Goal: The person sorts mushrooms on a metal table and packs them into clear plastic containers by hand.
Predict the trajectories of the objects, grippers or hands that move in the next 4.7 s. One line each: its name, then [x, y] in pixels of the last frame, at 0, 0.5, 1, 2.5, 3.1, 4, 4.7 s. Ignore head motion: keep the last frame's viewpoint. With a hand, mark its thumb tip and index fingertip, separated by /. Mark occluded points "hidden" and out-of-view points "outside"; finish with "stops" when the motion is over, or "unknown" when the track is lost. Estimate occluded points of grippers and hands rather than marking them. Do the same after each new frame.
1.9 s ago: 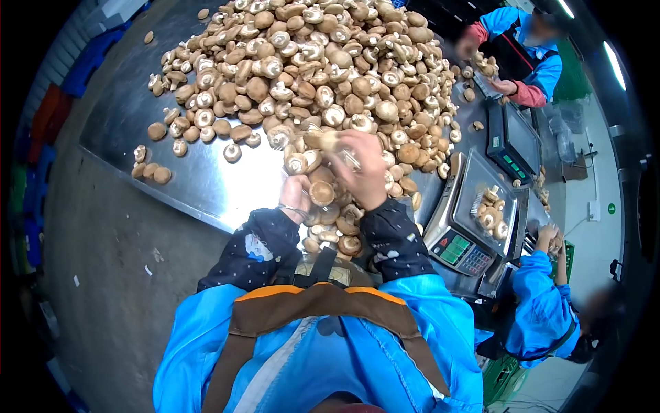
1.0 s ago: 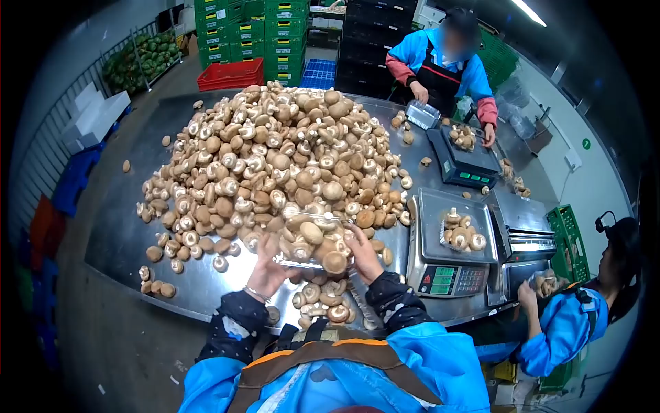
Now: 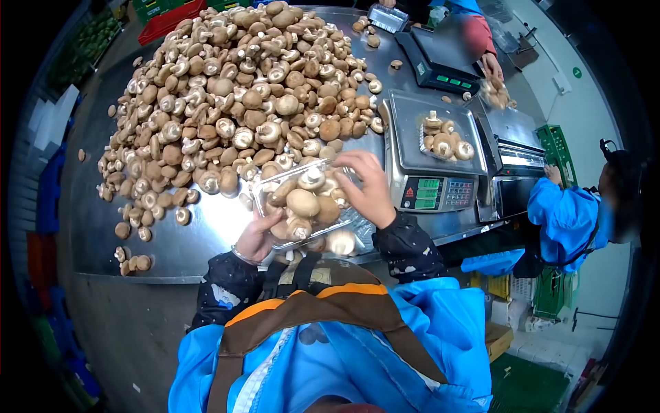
clear plastic tray of mushrooms: [303, 203] [277, 199] [274, 200] [333, 164] [436, 133] stops
clear plastic tray of mushrooms: [445, 139] [445, 139] [445, 139] [447, 149] [466, 218] [459, 223] [459, 223]
stack of empty clear trays: [358, 229] [351, 202] [352, 205] [370, 216] [370, 216] [359, 209] [357, 206]
left hand: [278, 210]/[280, 188] [250, 212]/[249, 192] [249, 212]/[251, 196] [308, 165]/[312, 151] [432, 127]/[418, 115] [335, 227]/[347, 218] [340, 228]/[340, 222]
right hand: [340, 176]/[341, 164] [338, 245]/[325, 227] [340, 245]/[330, 232] [464, 167]/[463, 161] [481, 233]/[481, 226] [375, 246]/[379, 232] [359, 241]/[366, 242]

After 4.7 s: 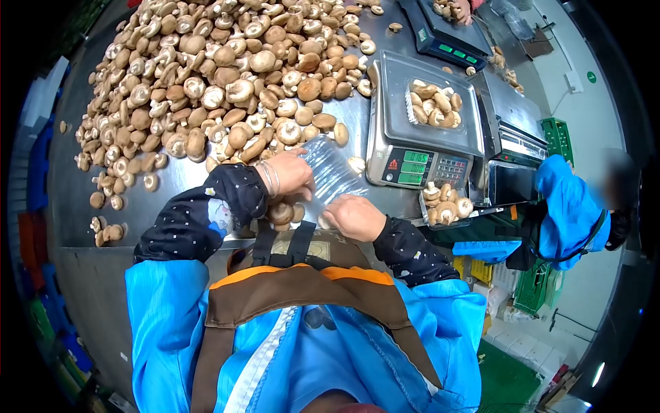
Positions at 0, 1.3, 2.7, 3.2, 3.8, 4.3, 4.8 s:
stack of empty clear trays: [330, 176] [304, 135] stops
clear plastic tray: hidden [274, 222] [143, 217] [158, 169] [130, 200] [129, 187] [160, 222]
pale round mushroom: hidden hidden hidden hidden [147, 160] [143, 160] [139, 226]
large brown mushroom: hidden hidden hidden hidden [157, 159] [157, 159] [169, 182]
left hand: [307, 200]/[308, 193] [291, 182]/[292, 151] [131, 215]/[115, 217] [137, 164]/[129, 172] [121, 213]/[100, 198] [123, 205]/[101, 191] [148, 243]/[137, 221]
right hand: [327, 216]/[336, 217] [298, 191]/[282, 197] [174, 174]/[164, 149] [163, 151]/[149, 141] [150, 164]/[138, 148] [147, 170]/[137, 153] [162, 174]/[145, 174]

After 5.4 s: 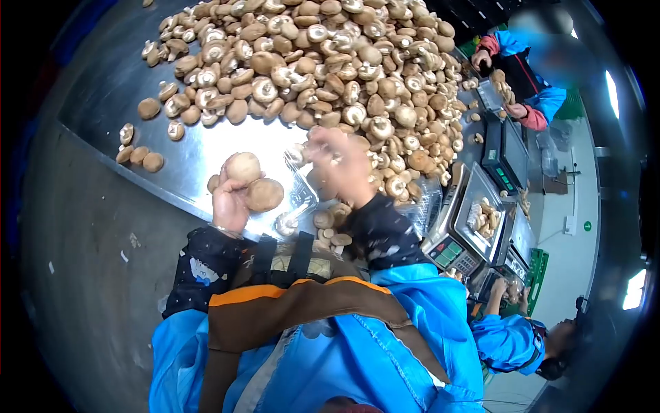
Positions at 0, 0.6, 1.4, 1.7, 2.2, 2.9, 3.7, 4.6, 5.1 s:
clear plastic tray: [270, 188] [280, 177] [295, 196] [300, 200] [294, 182] [333, 160] [328, 200] [444, 213] [523, 230]
pale round mushroom: [242, 168] [263, 154] [279, 172] [282, 172] [271, 160] [301, 135] [294, 215] [427, 218] hidden
large brown mushroom: [264, 194] [280, 196] [285, 218] [285, 221] [287, 205] [324, 187] [327, 204] [429, 218] hidden
tan mushroom: hidden [308, 200] [307, 198] [308, 204] [305, 182] [348, 159] [328, 185] [455, 205] hidden
orange-brown mushroom: hidden hidden hidden [313, 173] [300, 154] [334, 128] [297, 181] [441, 193] [531, 225]
round tan mushroom: hidden hidden hidden hidden [390, 118] [320, 156] [315, 206] [442, 222] [529, 241]
left hand: [241, 184]/[242, 156] [258, 169]/[262, 143] [271, 185]/[283, 173] [274, 191]/[275, 171] [272, 171]/[283, 157] [298, 144]/[316, 136] [283, 181]/[298, 180] [440, 192]/[436, 182] [533, 230]/[528, 216]
right hand: [308, 154]/[315, 142] [312, 209]/[311, 178] [403, 149]/[417, 141] [307, 185]/[321, 163] [383, 126]/[397, 107] [375, 192]/[375, 173] [395, 186]/[403, 177] [482, 261]/[484, 252] [439, 319]/[440, 312]

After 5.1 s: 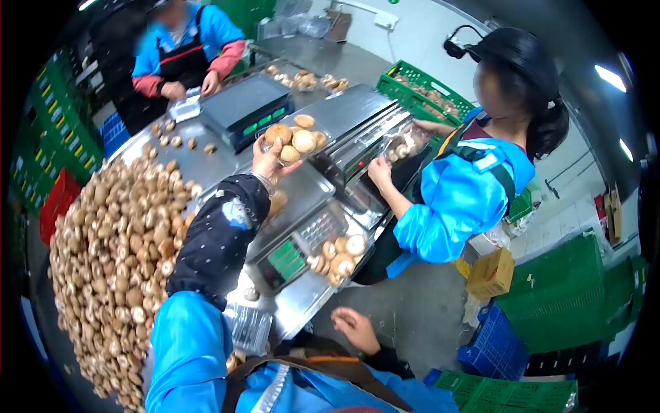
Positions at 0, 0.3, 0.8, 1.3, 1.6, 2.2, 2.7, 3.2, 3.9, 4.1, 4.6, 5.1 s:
stack of empty clear trays: [247, 328] [247, 328] [247, 328] [218, 340] [210, 335] [210, 335] [210, 335] [210, 335] [222, 332] [226, 324] [234, 317] [234, 317]
clear plastic tray: [293, 140] [326, 116] [336, 108] [336, 108] [336, 108] [336, 108] hidden hidden hidden hidden hidden hidden
clear plastic tray: hidden hidden hidden [206, 279] [154, 361] [182, 385] [185, 385] [144, 397] [177, 319] [177, 307] [159, 335] [169, 335]
orange-brown mushroom: [277, 135] [318, 111] hidden hidden hidden hidden hidden hidden hidden hidden hidden hidden
round tan mushroom: [303, 140] [337, 115] hidden hidden hidden hidden hidden hidden hidden hidden hidden hidden
left hand: [280, 137]/[268, 135] [320, 115]/[307, 116] [208, 264]/[212, 255] [202, 349]/[183, 334] [141, 359]/[120, 338] [156, 369]/[153, 355] [160, 370]/[152, 353] [139, 401]/[120, 392] [161, 329]/[158, 324] [169, 325]/[161, 316] [159, 349]/[142, 335] [152, 367]/[136, 354]
right hand: [338, 320]/[334, 313] [365, 327]/[364, 322] [304, 316]/[300, 309] [226, 307]/[217, 299] [186, 378]/[179, 376] [165, 368]/[173, 374] [180, 382]/[175, 379] [177, 329]/[168, 320] [198, 356]/[187, 347] [206, 352]/[196, 345] [173, 360]/[158, 353] [174, 330]/[171, 318]

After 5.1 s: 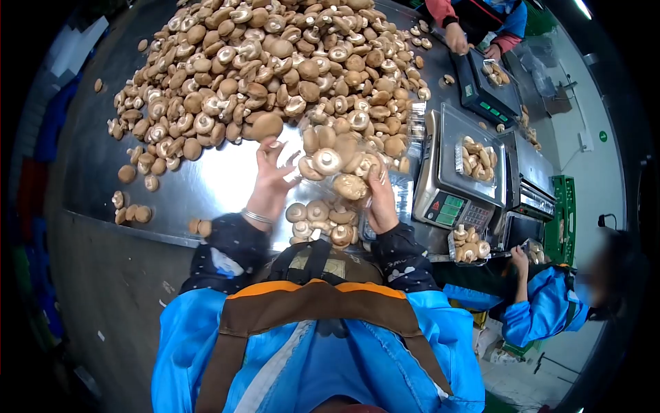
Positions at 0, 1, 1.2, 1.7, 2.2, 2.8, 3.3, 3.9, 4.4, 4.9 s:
clear plastic tray of mushrooms: [477, 160] [477, 160] [477, 160] [477, 160] [472, 161] [488, 161] [516, 212] [509, 232] [497, 242] [495, 250]
clear plastic tray: [338, 160] [312, 184] [319, 189] [332, 184] [341, 183] [349, 183] [463, 157] stops
white-stemmed mushroom: hidden hidden hidden hidden hidden hidden [487, 159] [525, 175] [512, 170] [521, 151]
left hand: [291, 166]/[274, 136] [277, 185]/[282, 162] [296, 184]/[296, 160] [304, 179]/[313, 165] [317, 179]/[322, 162] [331, 178]/[338, 169] [467, 149]/[458, 134] [486, 137]/[482, 130] [505, 174]/[511, 162] [511, 158]/[523, 148]
right hand: [374, 166]/[368, 152] [397, 159]/[405, 152] [399, 161]/[411, 147] [456, 177]/[460, 171] [471, 171]/[466, 167] [489, 185]/[486, 178] [513, 240]/[512, 231] [506, 259]/[506, 250] [495, 273]/[494, 265] [493, 278]/[490, 270]

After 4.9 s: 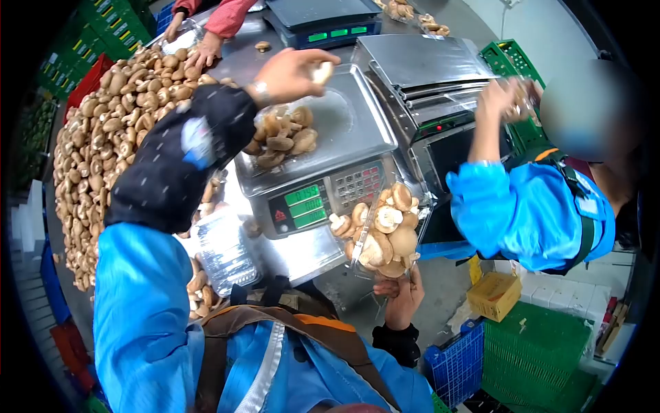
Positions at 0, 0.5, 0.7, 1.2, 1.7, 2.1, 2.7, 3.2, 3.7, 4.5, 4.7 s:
clear plastic tray of mushrooms: [390, 231] [355, 215] [361, 219] [374, 212] [375, 210] [399, 118] [402, 54] [443, 60] [443, 60] hidden hidden
empty clear plastic tray: [185, 163] [185, 163] [185, 163] [185, 163] [185, 163] [185, 163] [185, 163] [192, 160] [126, 274] [142, 287] [143, 276]
white-stemmed mushroom: [321, 72] [266, 146] stops
left hand: [315, 94]/[333, 62] [267, 162]/[251, 126] [175, 166]/[170, 161] [193, 187]/[187, 168] [287, 119]/[284, 97] [218, 118]/[227, 97] [161, 272]/[165, 266] [211, 153]/[180, 152] [131, 281]/[110, 251] [150, 291]/[130, 271] [155, 288]/[140, 266]
right hand: [404, 272]/[404, 257] [382, 257]/[384, 235] [387, 262]/[392, 240] [397, 257]/[400, 237] [398, 251]/[400, 231] [422, 162]/[419, 147] [425, 77]/[418, 67] [320, 125]/[313, 113] [159, 264]/[156, 243] [210, 312]/[194, 280] [204, 313]/[200, 284]

